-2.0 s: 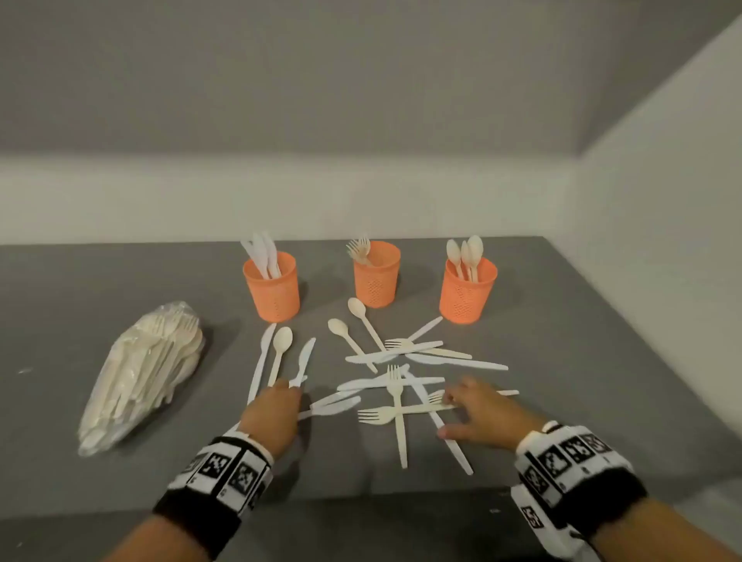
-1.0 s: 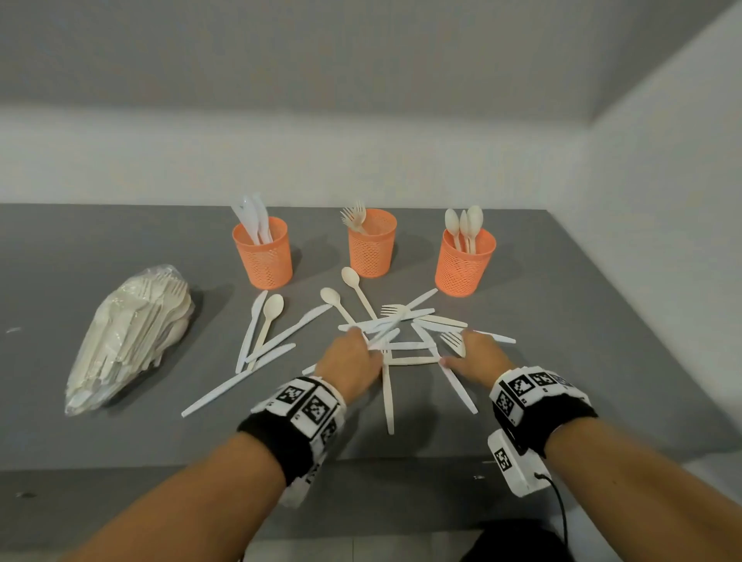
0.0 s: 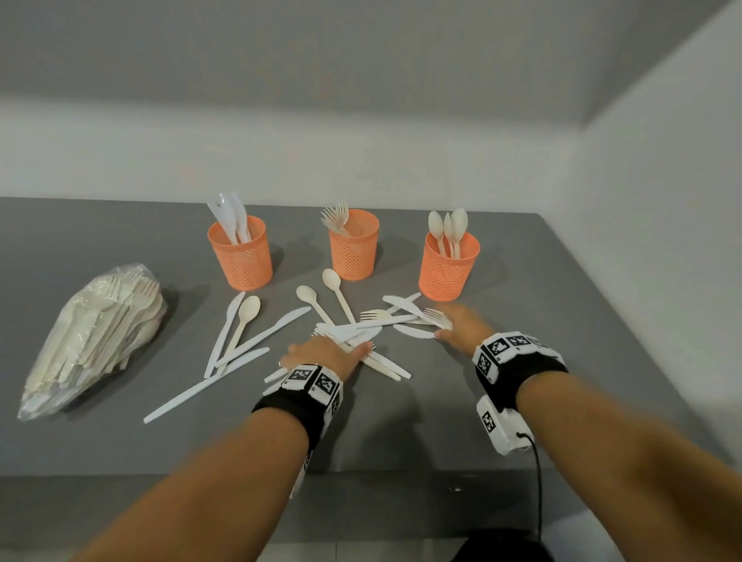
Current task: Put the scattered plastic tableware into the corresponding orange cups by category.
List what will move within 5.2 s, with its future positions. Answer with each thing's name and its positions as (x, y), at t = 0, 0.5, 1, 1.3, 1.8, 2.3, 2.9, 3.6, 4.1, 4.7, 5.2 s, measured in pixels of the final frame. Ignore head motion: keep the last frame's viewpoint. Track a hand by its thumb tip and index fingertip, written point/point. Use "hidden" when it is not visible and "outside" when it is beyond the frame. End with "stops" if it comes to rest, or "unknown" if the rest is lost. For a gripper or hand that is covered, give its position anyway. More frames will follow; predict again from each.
bunch of cream plastic forks: (342, 344) (334, 345) (316, 296) (361, 300) (287, 308) (244, 304) (263, 295) (260, 296) (258, 296) (225, 283) (173, 259)
bunch of white plastic knives: (371, 342) (371, 342) (371, 342) (371, 342) (371, 342) (371, 342) (371, 342) (364, 328) (369, 318) (348, 300) (217, 110)
left hand: (370, 345)/(322, 349) (339, 361)/(333, 367) (326, 305)/(326, 306) (397, 283)/(398, 291) (317, 297)/(328, 308) (269, 289)/(260, 290) (291, 287)/(279, 289) (290, 292)/(276, 294) (289, 291)/(275, 293) (255, 277)/(245, 277) (199, 245)/(193, 260)
right hand: (436, 333)/(431, 309) (457, 352)/(458, 341) (443, 327)/(443, 324) (387, 315)/(372, 297) (327, 354)/(307, 322) (402, 328)/(387, 319) (397, 336)/(402, 329) (354, 328)/(392, 321) (388, 343)/(392, 331) (371, 319)/(375, 309) (223, 135)/(230, 133)

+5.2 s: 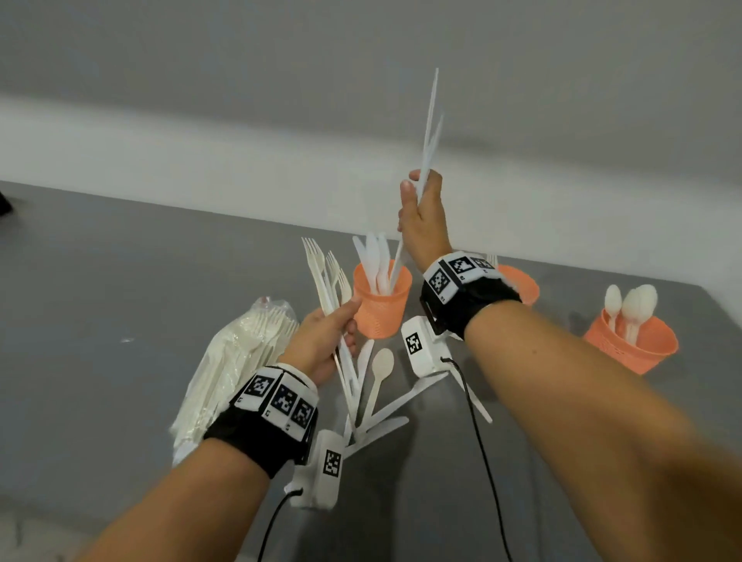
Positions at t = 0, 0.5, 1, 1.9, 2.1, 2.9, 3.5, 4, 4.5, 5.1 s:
bunch of cream plastic forks: (334, 311) (335, 292) (361, 293) (375, 298) (374, 297) (388, 297) (380, 301) (368, 293) (348, 290) (400, 271)
bunch of white plastic knives: (427, 162) (376, 263) stops
small bunch of white plastic knives: hidden hidden hidden (399, 298) (417, 285) (409, 305) (413, 288) (453, 222) (389, 264) (375, 262)
left hand: (360, 298)/(353, 314) (360, 282)/(357, 297) (364, 272)/(393, 279) (387, 285)/(404, 291) (371, 270)/(400, 293) (388, 290)/(413, 292) (408, 308)/(419, 302) (376, 303)/(386, 304) (361, 296)/(351, 260) (406, 286)/(412, 280)
right hand: (407, 182)/(409, 179) (378, 238)/(390, 222) (366, 307)/(367, 292) (386, 343)/(400, 337) (409, 313)/(410, 318) (389, 343)/(399, 325) (401, 323)/(407, 312) (436, 234)/(425, 242) (384, 239)/(394, 230) (391, 261)/(431, 240)

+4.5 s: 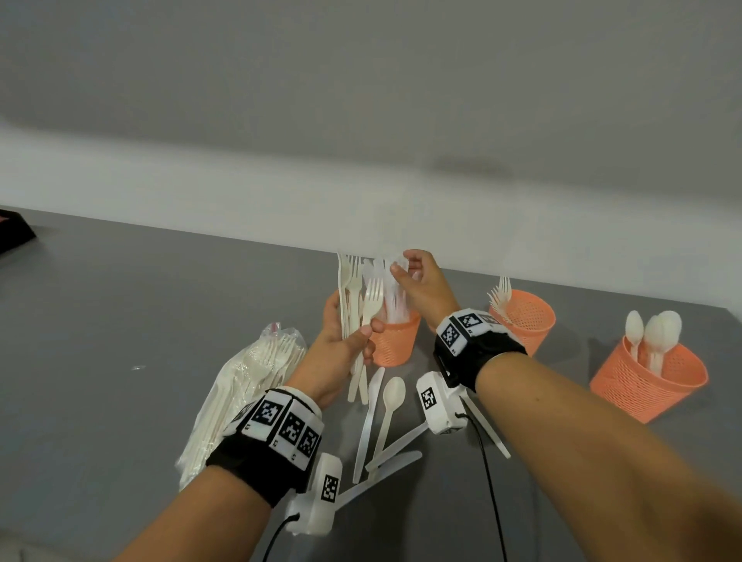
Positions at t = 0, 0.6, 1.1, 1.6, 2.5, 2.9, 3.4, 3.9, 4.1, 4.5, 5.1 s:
bunch of cream plastic forks: (357, 319) (410, 300) (464, 299) (508, 298) stops
bunch of cream plastic spoons: (472, 384) (472, 384) (472, 384) (472, 384) (458, 383) (454, 383) (369, 384) (453, 374) (473, 376) (513, 393) (533, 397)
cream plastic spoon: (388, 415) (388, 415) (388, 415) (388, 415) (388, 415) (388, 415) (373, 427) hidden hidden hidden hidden
three white plastic knives: (379, 452) (379, 452) (379, 452) (379, 452) (379, 452) (399, 460) (370, 456) (380, 425) (381, 392) (436, 400) (424, 321)
left hand: (371, 326)/(360, 288) (416, 315)/(422, 308) unknown
right hand: (394, 266)/(403, 256) (401, 290)/(441, 267) unknown

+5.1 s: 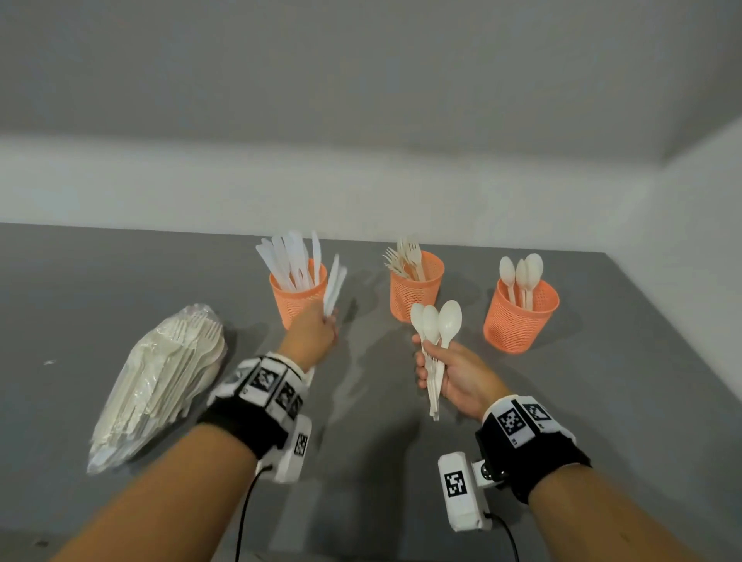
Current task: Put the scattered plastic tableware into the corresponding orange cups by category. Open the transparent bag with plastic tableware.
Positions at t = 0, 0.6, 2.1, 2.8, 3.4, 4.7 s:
clear zip bag of plastic cutlery: (159, 382) (159, 382) (159, 382) hidden hidden (393, 422)
bunch of cream plastic spoons: (435, 348) (435, 349) (521, 284) stops
three white plastic knives: (333, 290) (311, 252) (299, 260) hidden hidden hidden
left hand: (328, 313)/(334, 312) (327, 250)/(298, 227) unknown

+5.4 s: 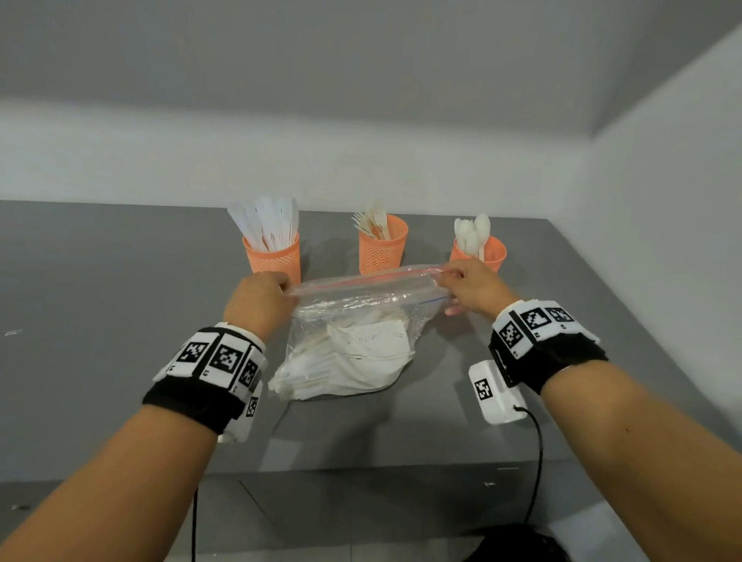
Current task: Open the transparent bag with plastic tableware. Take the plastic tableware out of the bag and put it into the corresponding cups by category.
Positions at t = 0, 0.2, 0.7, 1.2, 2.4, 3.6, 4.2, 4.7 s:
clear zip bag of plastic cutlery: (351, 342) (356, 323) (371, 343) (389, 347) (369, 334) (360, 343) (368, 339) (381, 345)
handful of mixed plastic cutlery: hidden hidden hidden hidden (362, 323) (361, 330) (377, 280) (410, 261)
left hand: (290, 294)/(289, 300) (303, 285)/(299, 285) (329, 328)/(333, 340) (421, 314)/(392, 250) (328, 301)/(328, 281) (310, 357)/(335, 307) (316, 337)/(332, 291) (376, 358)/(378, 321)
right hand: (434, 275)/(434, 287) (441, 255)/(436, 253) (428, 324)/(419, 317) (386, 326)/(420, 288) (371, 337)/(373, 309) (381, 359)/(376, 337) (372, 317)/(372, 291) (387, 267)/(388, 256)

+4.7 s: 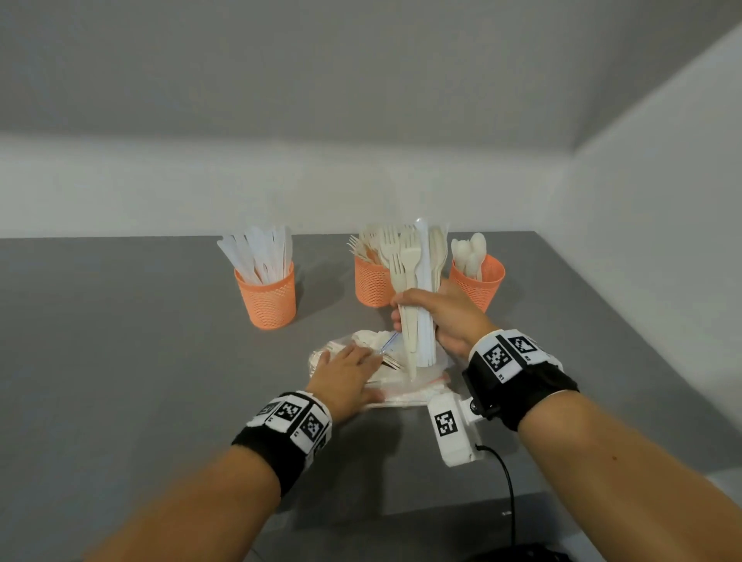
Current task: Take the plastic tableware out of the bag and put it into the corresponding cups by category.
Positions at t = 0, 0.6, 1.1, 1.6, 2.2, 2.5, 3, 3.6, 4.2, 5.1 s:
clear zip bag of plastic cutlery: (383, 371) (367, 376) stops
handful of mixed plastic cutlery: (415, 290) (375, 311) (320, 306) (312, 318) (265, 319) (225, 313) (205, 311) (227, 287) (298, 270) (337, 282)
few white plastic knives: hidden hidden hidden (327, 304) (315, 298) (306, 251) (263, 232) (255, 249) stops
left hand: (383, 390)/(381, 349) (393, 307)/(403, 321) (338, 296)/(352, 292) (328, 302)/(337, 296) (293, 311)/(295, 294) (257, 302)/(253, 295) (233, 301)/(232, 292) (255, 280)/(260, 268) (323, 258)/(335, 266) (351, 273)/(367, 267)
right hand: (392, 297)/(391, 285) (358, 337)/(348, 329) (348, 303)/(354, 310) (323, 322)/(332, 313) (309, 307)/(302, 304) (286, 242)/(295, 260) (251, 221)/(258, 214) (232, 308)/(242, 302) (318, 322)/(317, 270) (366, 273)/(354, 262)

